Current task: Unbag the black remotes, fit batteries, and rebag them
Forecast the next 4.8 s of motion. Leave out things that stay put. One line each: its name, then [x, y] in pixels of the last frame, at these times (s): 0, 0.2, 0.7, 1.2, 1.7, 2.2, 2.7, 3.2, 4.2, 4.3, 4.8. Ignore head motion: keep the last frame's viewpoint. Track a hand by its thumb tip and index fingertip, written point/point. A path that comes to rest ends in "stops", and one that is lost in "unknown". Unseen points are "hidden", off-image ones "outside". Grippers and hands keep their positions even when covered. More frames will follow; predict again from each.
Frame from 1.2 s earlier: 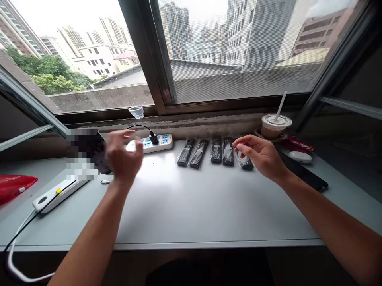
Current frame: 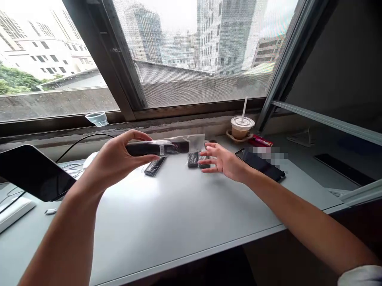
black remote control: [158, 148] [168, 151] [182, 165] [190, 168] [215, 159] [213, 189] [185, 171] [182, 171] [166, 169] stops
clear plastic sleeve: [166, 146] [174, 154] [168, 154] [144, 169] [169, 185] [163, 191] stops
left hand: [161, 157]/[150, 144] [169, 151]/[160, 132] [143, 116]/[149, 114] [179, 176]/[191, 155] [186, 191]/[186, 165] [199, 187]/[207, 172] [185, 177]/[194, 164] [181, 178]/[188, 163] [167, 174]/[169, 164] stops
right hand: [207, 147]/[204, 145] [206, 146]/[197, 153] [200, 169]/[192, 171] [198, 172]/[194, 163] [208, 147]/[208, 145] [198, 180]/[194, 179] [198, 170]/[195, 164] [197, 172]/[195, 164] [204, 171]/[203, 165] [204, 171]/[202, 163] [205, 170]/[198, 158]

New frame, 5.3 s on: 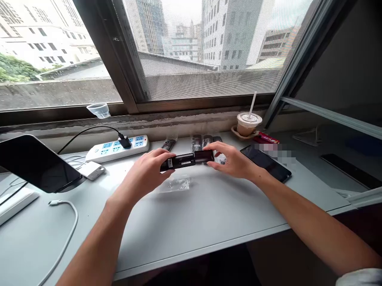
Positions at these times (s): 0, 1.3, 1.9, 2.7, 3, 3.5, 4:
black remote control: [171, 164] [198, 147] [205, 157] [200, 162] [201, 175] [200, 225] [200, 212]
clear plastic sleeve: [167, 186] [167, 186] [167, 186] [182, 216] [198, 222] [199, 219] [200, 207]
left hand: [173, 169]/[175, 157] [189, 167]/[187, 156] [183, 192]/[184, 173] [196, 166]/[199, 162] [197, 166]/[195, 172] [200, 161]/[195, 168] [193, 157]/[190, 158]
right hand: [210, 163]/[202, 150] [209, 148]/[208, 151] [203, 166]/[220, 131] [203, 167]/[210, 135] [203, 167]/[201, 145] [201, 164]/[206, 167] [200, 171]/[197, 173]

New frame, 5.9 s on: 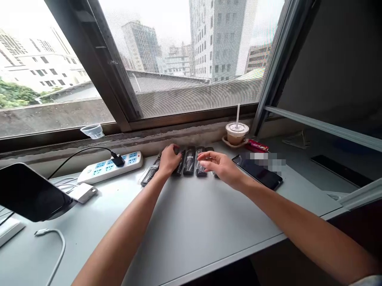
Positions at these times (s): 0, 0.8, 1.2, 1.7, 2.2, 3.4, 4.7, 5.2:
black remote control: [152, 172] [156, 166] [160, 161] [175, 173] [181, 182] [200, 162] [176, 176] [159, 177]
clear plastic sleeve: [153, 169] [160, 166] [165, 163] [157, 161] [166, 181] [172, 188] [168, 203] [168, 203]
right hand: [200, 164]/[198, 162] [201, 161]/[199, 159] [198, 161]/[192, 167] [195, 181]/[188, 173] [194, 187]/[186, 174] [197, 174]/[198, 164] [194, 180]/[193, 167] [201, 171]/[196, 167]

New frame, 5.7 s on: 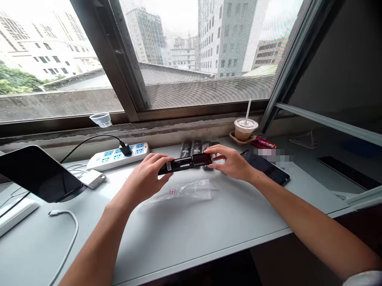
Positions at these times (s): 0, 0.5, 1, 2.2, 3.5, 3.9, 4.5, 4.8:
black remote control: [170, 166] [171, 166] [171, 167] [189, 172] [203, 152] [204, 150] [213, 151] [218, 150]
left hand: [172, 172]/[174, 161] [172, 172]/[175, 162] [173, 172]/[176, 162] [193, 181]/[201, 167] unknown
right hand: [209, 167]/[203, 153] [211, 167]/[202, 153] [210, 167]/[202, 153] [203, 167]/[198, 163] [211, 157]/[209, 148] [211, 156]/[209, 145] [214, 159]/[225, 127] [220, 143]/[228, 132]

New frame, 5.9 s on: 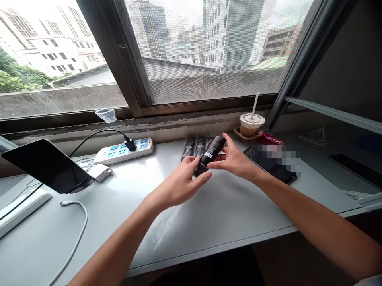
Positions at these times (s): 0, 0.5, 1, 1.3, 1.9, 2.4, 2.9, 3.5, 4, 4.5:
black remote control: [209, 156] [205, 165] [203, 173] [202, 202] [202, 210] [201, 210] [201, 218] [200, 216] [202, 201] [203, 194]
clear plastic sleeve: [170, 213] [189, 234] [196, 226] [199, 218] [201, 212] [200, 210] [200, 212] [200, 210] [202, 200] [203, 193]
left hand: [212, 172]/[210, 165] [199, 164]/[199, 164] [201, 167]/[197, 171] [202, 163]/[198, 168] [204, 163]/[201, 160] [202, 162]/[203, 165] [201, 160]/[202, 163] [200, 158]/[199, 162] [192, 168]/[199, 166] [206, 182]/[198, 188]
right hand: [208, 167]/[225, 133] [207, 171]/[211, 138] [208, 167]/[205, 144] [206, 166]/[203, 166] [207, 170]/[214, 167] [206, 170]/[198, 173] [205, 170]/[201, 174] [206, 179]/[195, 165] [213, 161]/[203, 166] [206, 173]/[211, 165]

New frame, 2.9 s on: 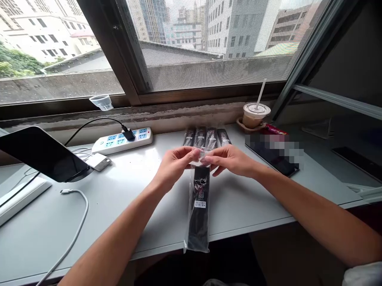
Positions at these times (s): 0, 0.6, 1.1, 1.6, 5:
black remote control: [199, 207] [199, 205] [201, 191] [202, 185] [166, 145]
clear plastic sleeve: [199, 202] [199, 200] [201, 190] [202, 183] [168, 142]
left hand: [201, 150]/[202, 153] [200, 148]/[199, 152] [192, 159]/[199, 156] [206, 173]/[198, 179] unknown
right hand: [205, 160]/[201, 165] [206, 169]/[195, 156] [213, 151]/[203, 157] [206, 164]/[211, 156] unknown

